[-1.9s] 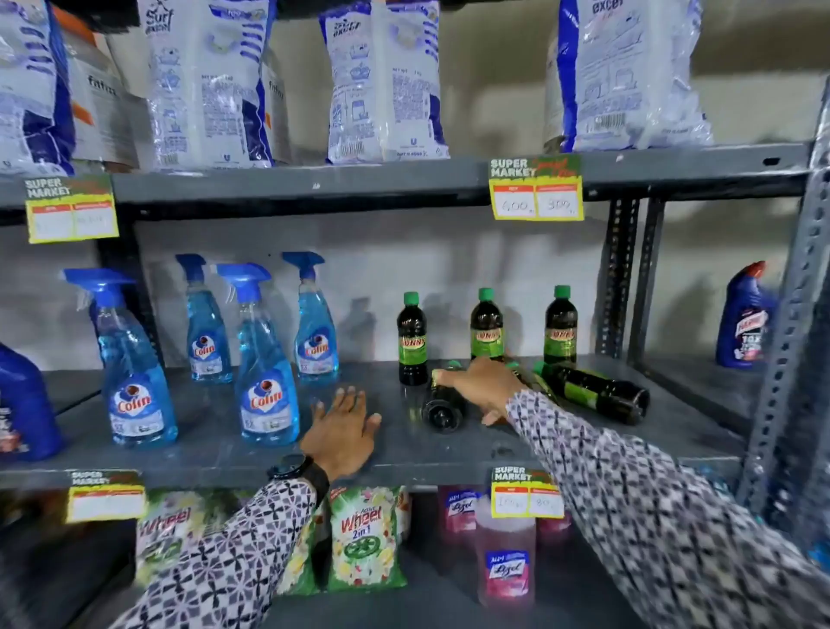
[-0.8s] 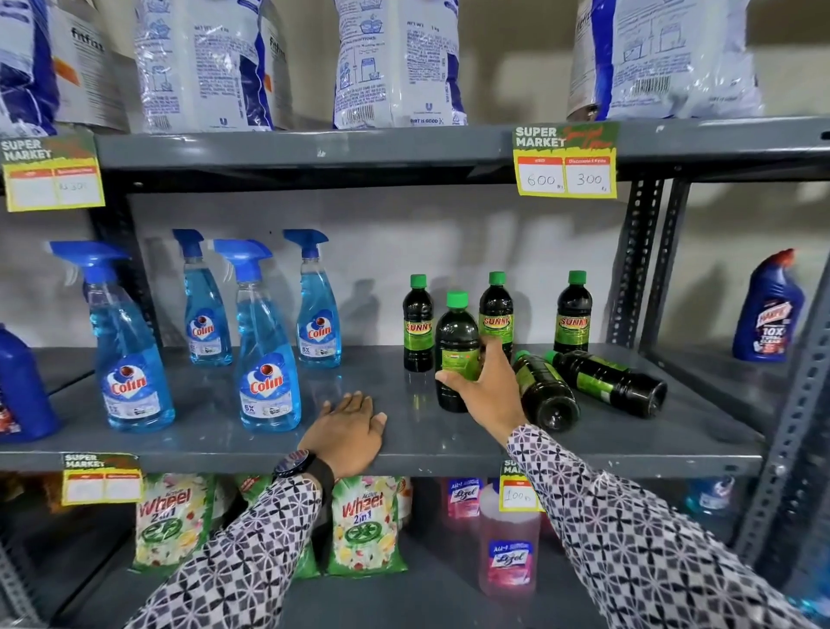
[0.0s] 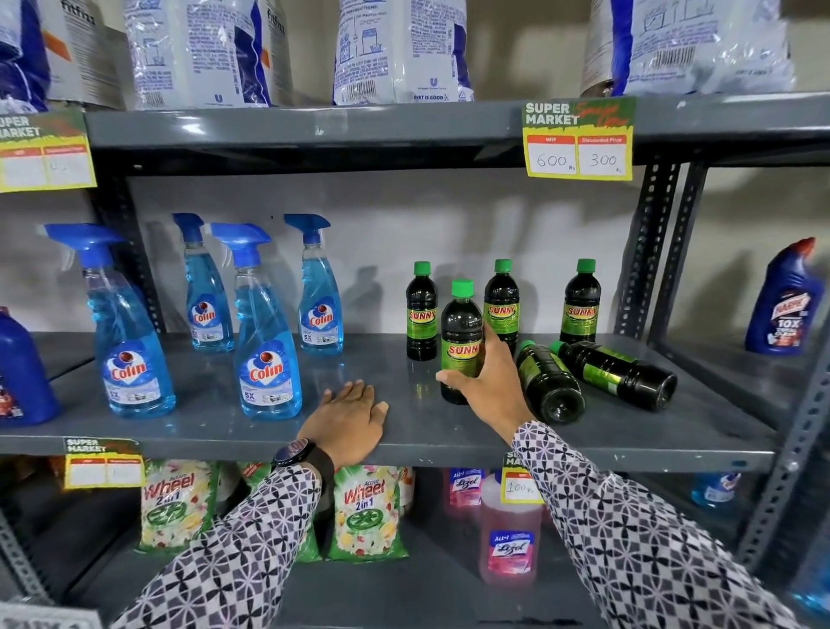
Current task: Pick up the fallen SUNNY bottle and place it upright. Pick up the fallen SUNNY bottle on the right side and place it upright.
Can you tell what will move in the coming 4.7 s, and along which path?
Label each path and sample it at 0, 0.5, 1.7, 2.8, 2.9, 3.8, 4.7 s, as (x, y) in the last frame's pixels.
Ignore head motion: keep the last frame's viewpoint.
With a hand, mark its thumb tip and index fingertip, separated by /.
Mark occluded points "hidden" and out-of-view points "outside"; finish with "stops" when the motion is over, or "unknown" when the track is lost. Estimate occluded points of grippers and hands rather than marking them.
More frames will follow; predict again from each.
dark SUNNY bottle with green cap: (462, 345) (459, 344) (450, 371) stops
dark SUNNY bottle with green cap: (549, 383) (549, 383) (556, 386) (550, 347) (549, 346) (550, 346) (568, 371)
left hand: (382, 404)/(370, 384) (382, 403)/(368, 383) (408, 403)/(405, 386) (412, 402)/(407, 387) (412, 404)/(407, 387) (412, 403)/(408, 386) (409, 406)/(404, 391)
right hand: (435, 375)/(469, 325) (437, 381)/(465, 341) (527, 355)/(568, 374) (541, 371)/(559, 326) (545, 377)/(559, 328) (523, 372)/(561, 328) (560, 412)/(576, 368)

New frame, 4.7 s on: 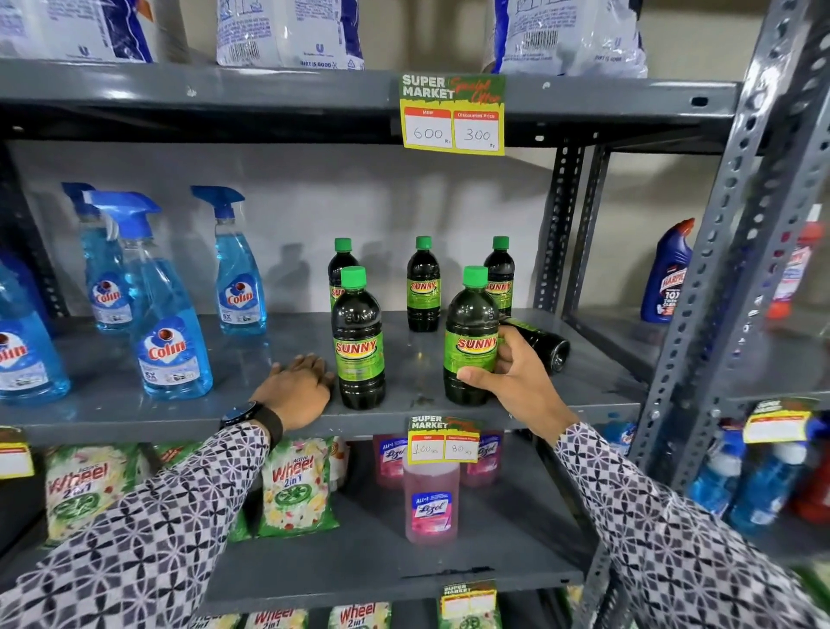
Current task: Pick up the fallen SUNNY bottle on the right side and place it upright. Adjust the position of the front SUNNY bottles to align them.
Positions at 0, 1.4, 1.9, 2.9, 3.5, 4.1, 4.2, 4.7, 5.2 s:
dark SUNNY bottle with green cap: (358, 342) (358, 342) (358, 342) (358, 342) (358, 342) (358, 342) (358, 342) (350, 341) (333, 345)
dark SUNNY bottle with green cap: (537, 344) (542, 308) (549, 313) (556, 315) (571, 335) stops
left hand: (325, 380)/(324, 367) (329, 382)/(331, 364) (326, 380)/(327, 360) (324, 383)/(327, 363) (326, 379)/(328, 361) (315, 367)/(324, 374) (324, 372)/(328, 355) (339, 378)/(338, 343) (318, 394)/(315, 344)
right hand: (461, 377)/(477, 337) (524, 330)/(547, 306) (544, 338)/(565, 301) (528, 335)/(570, 302) (550, 367)/(573, 334) (577, 362)/(614, 341) (536, 374)/(553, 360) (363, 386)/(373, 346) (337, 391)/(354, 343)

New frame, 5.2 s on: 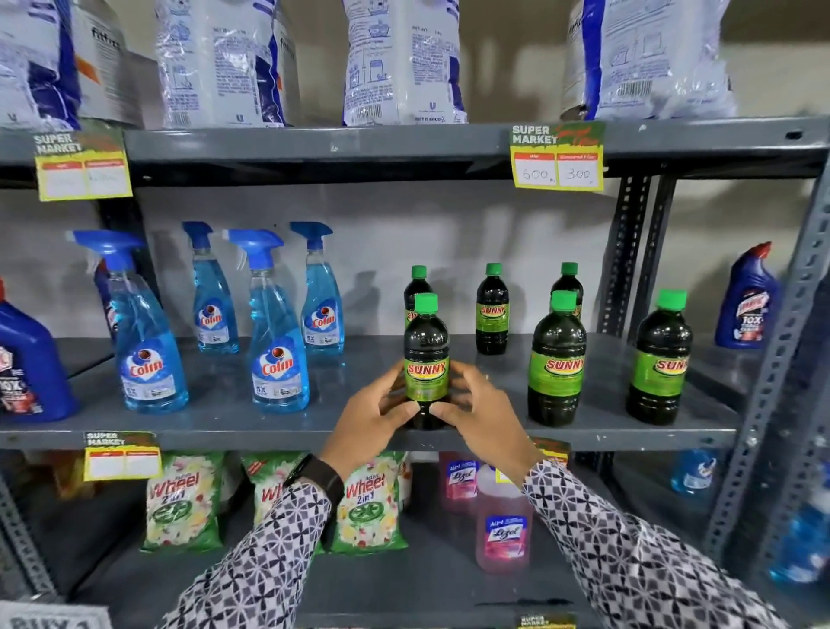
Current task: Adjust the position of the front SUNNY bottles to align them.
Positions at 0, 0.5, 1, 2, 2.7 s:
dark SUNNY bottle with green cap: (558, 362) (557, 362) (531, 365) stops
dark SUNNY bottle with green cap: (661, 361) (661, 361) (661, 361) (661, 361) (637, 361)
left hand: (416, 410)/(409, 363) (548, 392)/(527, 351) (522, 408)/(507, 361) (673, 386)/(619, 347) (637, 403)/(611, 353)
right hand: (433, 407)/(445, 362) (569, 407)/(580, 365) (538, 406)/(553, 365) (668, 396)/(676, 357) (648, 398)/(659, 361)

